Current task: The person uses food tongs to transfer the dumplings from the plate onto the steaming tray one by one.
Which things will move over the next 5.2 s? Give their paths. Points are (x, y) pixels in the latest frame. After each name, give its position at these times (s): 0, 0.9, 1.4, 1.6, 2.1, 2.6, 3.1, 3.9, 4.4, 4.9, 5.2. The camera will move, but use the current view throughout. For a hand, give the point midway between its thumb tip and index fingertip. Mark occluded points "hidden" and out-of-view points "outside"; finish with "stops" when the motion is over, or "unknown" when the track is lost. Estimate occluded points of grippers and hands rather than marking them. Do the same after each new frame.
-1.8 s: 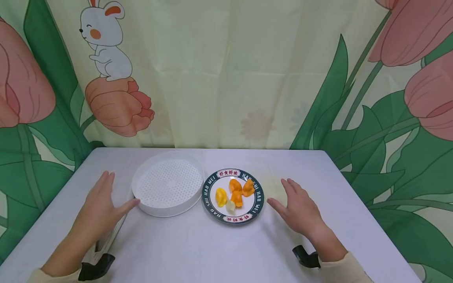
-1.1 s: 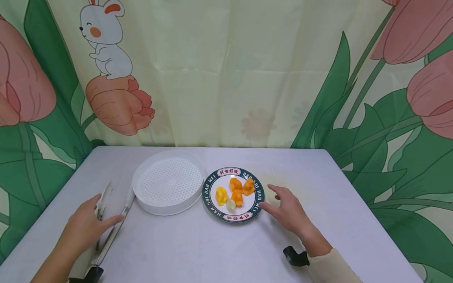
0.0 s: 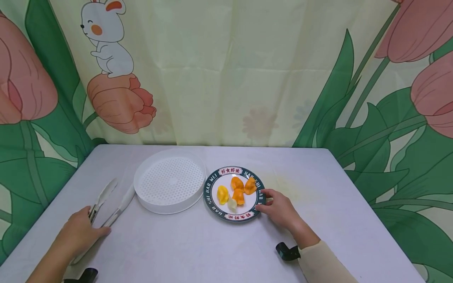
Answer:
metal food tongs with white tips: (105, 215) (85, 201) (118, 194) (132, 196) (161, 194) (181, 202) (197, 206) stops
left hand: (102, 224) (82, 210) (113, 203) (125, 203) (152, 201) (172, 207) (188, 211) (195, 211) (192, 212) (190, 209) (190, 209)

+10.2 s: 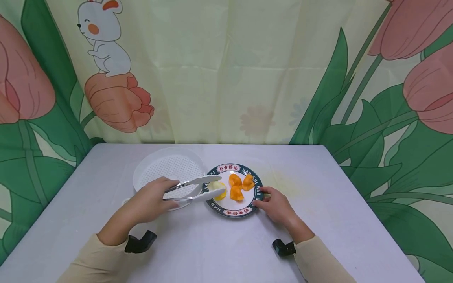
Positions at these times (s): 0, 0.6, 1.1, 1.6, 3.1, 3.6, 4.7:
metal food tongs with white tips: (188, 191) (166, 173) (157, 166) (153, 166) (157, 165) (169, 165) (192, 195)
white dumpling: (217, 186) (191, 161) (176, 154) (169, 155) (170, 163) stops
left hand: (181, 195) (160, 179) (150, 174) (145, 175) (151, 172) (159, 172) (181, 202)

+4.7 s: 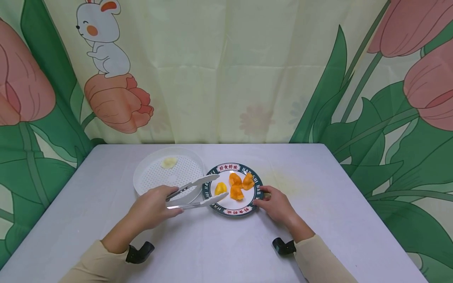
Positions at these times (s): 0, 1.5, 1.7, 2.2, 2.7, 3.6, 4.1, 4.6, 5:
metal food tongs with white tips: (192, 195) (200, 198) (200, 199) (197, 194) (196, 199) (197, 202) (195, 199) (190, 191) (181, 183)
yellow dumpling: (220, 189) (220, 189) (221, 192) (222, 194) (222, 197) (221, 198) (220, 195) (218, 184) (209, 173)
left hand: (181, 202) (192, 206) (192, 206) (189, 203) (188, 206) (189, 210) (187, 206) (183, 197) (175, 191)

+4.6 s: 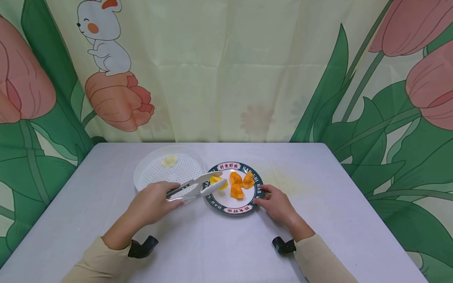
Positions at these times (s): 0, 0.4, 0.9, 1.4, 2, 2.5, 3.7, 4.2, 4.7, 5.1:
metal food tongs with white tips: (190, 189) (181, 182) (173, 177) (165, 175) (159, 170) (157, 169) (178, 179) (190, 189) (196, 198) (203, 202)
yellow dumpling: (218, 182) (209, 172) (200, 168) (191, 166) (183, 161) stops
left hand: (183, 196) (175, 189) (167, 186) (158, 184) (152, 179) (151, 179) (170, 187) (181, 196) (188, 204) (196, 209)

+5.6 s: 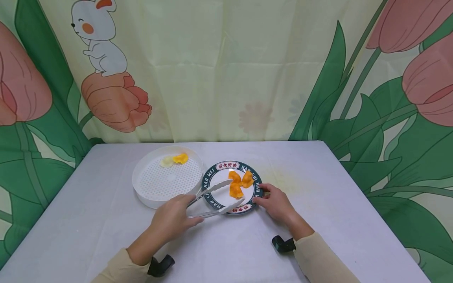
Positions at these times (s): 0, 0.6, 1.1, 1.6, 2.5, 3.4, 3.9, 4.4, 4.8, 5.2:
metal food tongs with white tips: (209, 203) (210, 200) (210, 200) (210, 199) (208, 199) (205, 199) (204, 198) (191, 185) (166, 174) (150, 172)
orange dumpling: (236, 191) (236, 191) (236, 191) (234, 190) (232, 189) (228, 189) (228, 188) (218, 170) (193, 156) (176, 155)
left hand: (201, 211) (203, 208) (204, 208) (203, 208) (202, 206) (199, 207) (197, 206) (183, 193) (157, 183) (143, 182)

